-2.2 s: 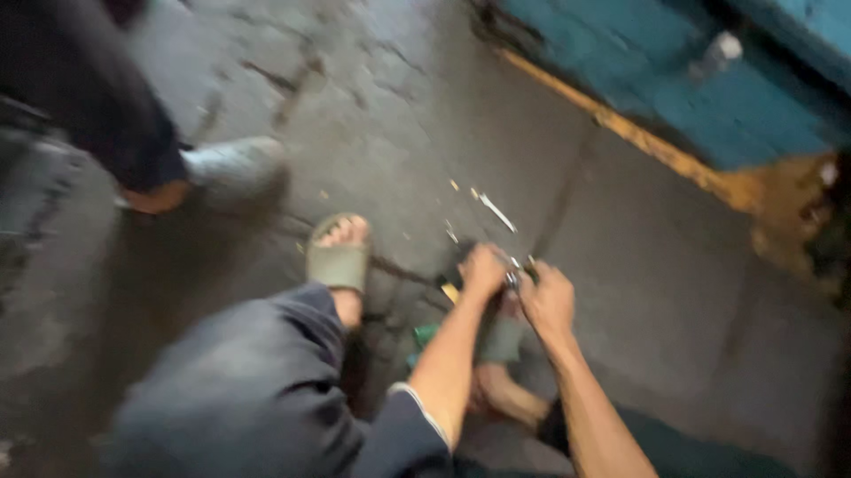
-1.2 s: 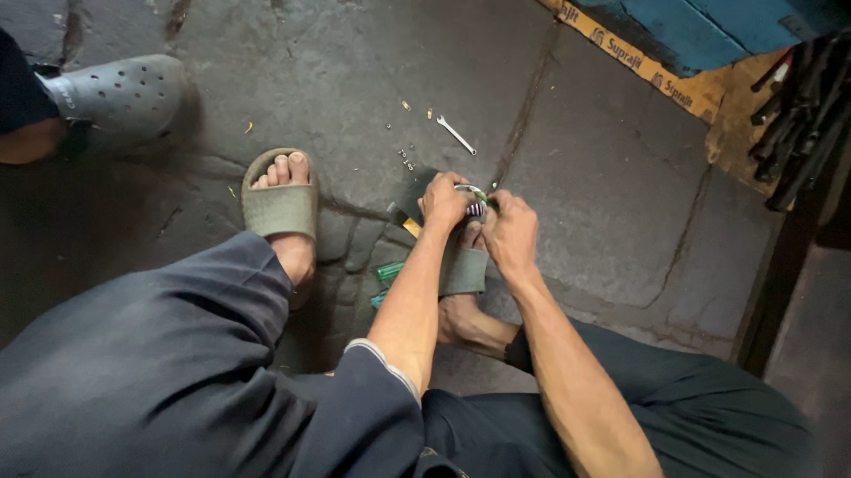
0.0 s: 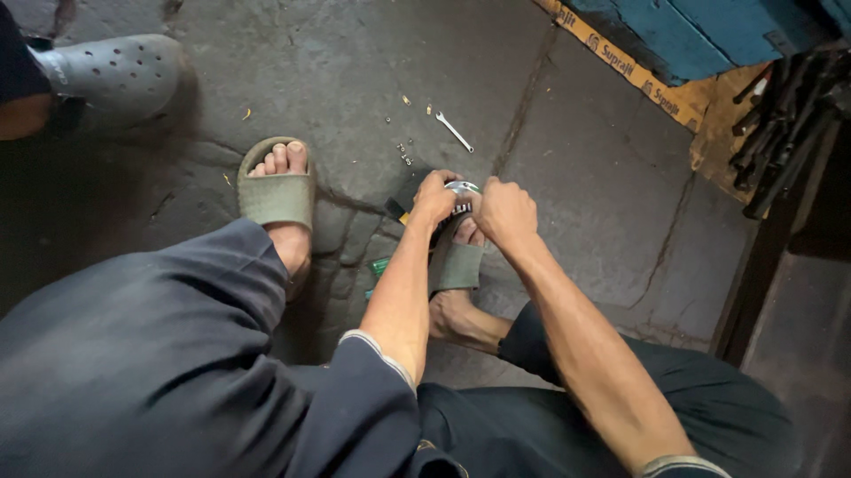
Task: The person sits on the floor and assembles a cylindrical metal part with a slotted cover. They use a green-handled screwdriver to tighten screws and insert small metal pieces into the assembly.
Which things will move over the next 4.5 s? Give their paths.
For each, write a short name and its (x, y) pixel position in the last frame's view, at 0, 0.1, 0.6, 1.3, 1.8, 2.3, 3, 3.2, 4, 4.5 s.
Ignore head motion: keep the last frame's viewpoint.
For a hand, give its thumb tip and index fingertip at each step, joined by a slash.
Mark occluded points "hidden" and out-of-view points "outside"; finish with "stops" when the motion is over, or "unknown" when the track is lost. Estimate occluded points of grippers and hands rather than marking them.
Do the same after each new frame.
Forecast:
right hand: (478, 193)/(493, 196) (478, 203)/(491, 197) (477, 207)/(490, 194) (468, 195)/(481, 192) (472, 196)/(479, 190) (470, 188)/(476, 189) (466, 193)/(478, 190) (471, 194)/(475, 195) stops

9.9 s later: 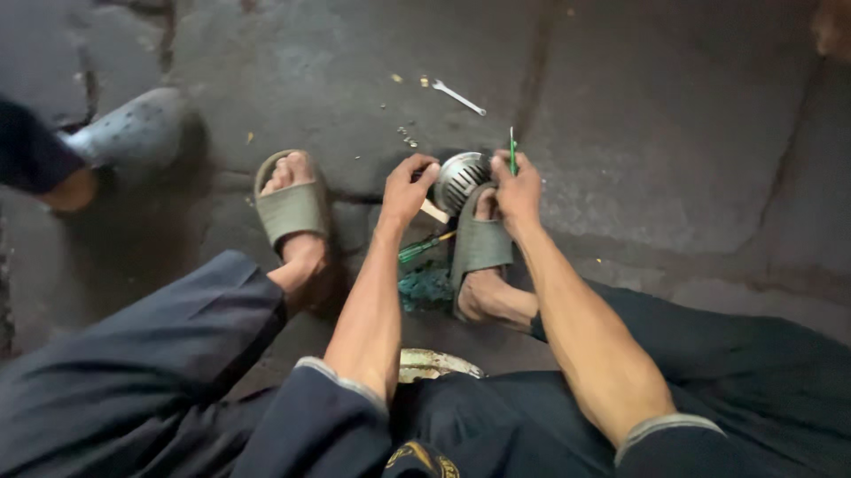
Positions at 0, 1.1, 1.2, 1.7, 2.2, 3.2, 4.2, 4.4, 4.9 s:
round metal horn with slotted chrome cover: (460, 183) (431, 201) (424, 220) (433, 218) (432, 208) stops
small green-handled screwdriver: (512, 155) (518, 179) (519, 178) (502, 178) (495, 188) (480, 191) (480, 201) (476, 201) (474, 199)
left hand: (434, 166)/(432, 160) (440, 177)/(444, 171) (443, 194)/(444, 187) (455, 181)/(453, 175) (418, 137)/(416, 134) (401, 146)/(404, 140) (446, 168)/(447, 166) (448, 171)/(454, 168) (446, 162)/(450, 160)
right hand: (495, 160)/(499, 154) (495, 181)/(492, 184) (494, 181)/(492, 183) (478, 177)/(476, 180) (477, 186)/(481, 178) (474, 191)/(477, 176) (482, 193)/(484, 182) stops

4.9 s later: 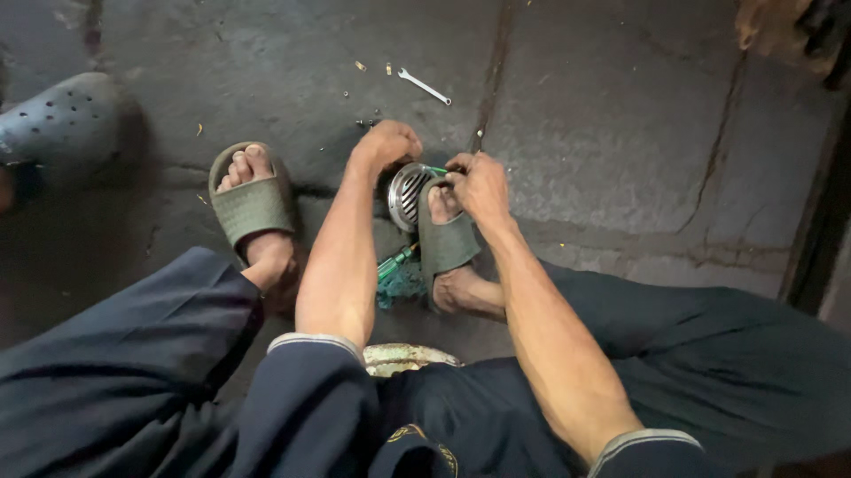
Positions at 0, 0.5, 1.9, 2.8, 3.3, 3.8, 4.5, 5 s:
round metal horn with slotted chrome cover: (408, 195) (408, 195) (408, 195) (408, 195) (408, 195) (408, 195) (392, 195) (391, 198)
small green-handled screwdriver: (443, 171) (425, 129) (403, 113) stops
left hand: (414, 148)/(418, 145) (370, 155)/(370, 151) (365, 156)/(364, 157) (377, 151)/(380, 151) (383, 155)/(384, 156) (385, 157)/(385, 157) (382, 150)/(382, 149) (382, 150)/(381, 150)
right hand: (452, 174)/(452, 163) (441, 140)/(442, 127) (382, 99)/(380, 91) (414, 163)/(413, 161) (415, 169)/(413, 160) (416, 170)/(415, 166) (413, 168)/(416, 164) (410, 165)/(417, 164)

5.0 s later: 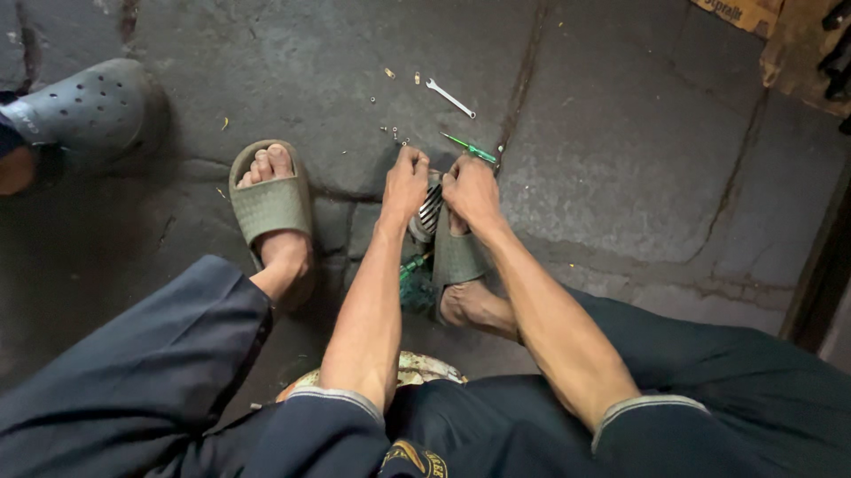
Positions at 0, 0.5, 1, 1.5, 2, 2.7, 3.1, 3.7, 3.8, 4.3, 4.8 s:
round metal horn with slotted chrome cover: (427, 207) (428, 207) (430, 206) (430, 205) (433, 190) (421, 179) (421, 180) (423, 176) stops
left hand: (422, 159)/(420, 158) (423, 157)/(422, 155) (425, 158)/(423, 156) (421, 158)/(419, 159) (406, 162)/(409, 160) stops
right hand: (449, 176)/(456, 175) (446, 174)/(456, 177) (448, 172)/(457, 173) (445, 176)/(450, 183) (427, 165)/(444, 146) (411, 206)/(413, 166) (411, 206)/(414, 166) (412, 204)/(416, 165) stops

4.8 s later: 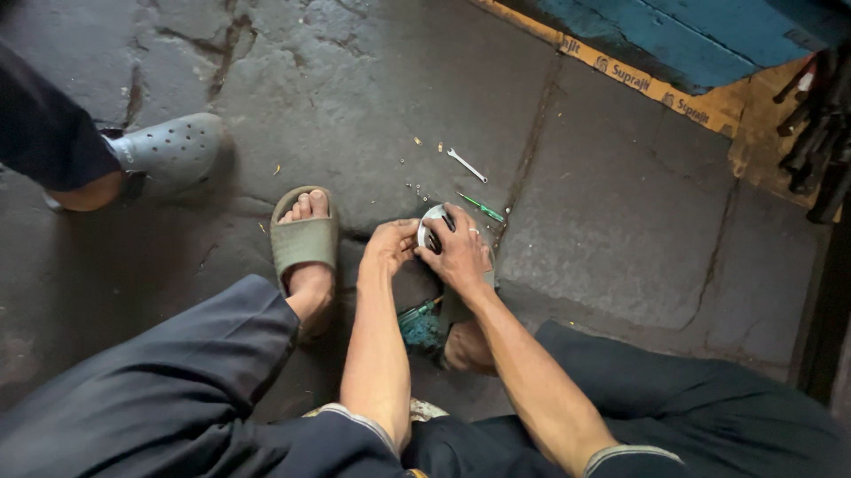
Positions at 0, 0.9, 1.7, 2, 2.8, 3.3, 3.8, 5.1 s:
round metal horn with slotted chrome cover: (433, 231) (440, 235) (445, 240) (451, 242) (456, 240) (458, 224) stops
small green-handled screwdriver: (483, 207) (483, 207) (483, 207) (467, 214) (477, 210) (441, 200) (444, 203) (451, 197)
left hand: (415, 222)/(420, 221) (436, 222)/(427, 215) (445, 226)/(443, 215) (444, 232)/(441, 223) (444, 224)/(441, 216) (449, 212)/(446, 204) stops
right hand: (422, 253)/(427, 222) (436, 235)/(432, 211) (448, 238)/(446, 214) (485, 217)/(494, 204) (487, 219)/(495, 210) (465, 195)/(466, 183) (469, 195)/(470, 185) (469, 184)/(472, 160)

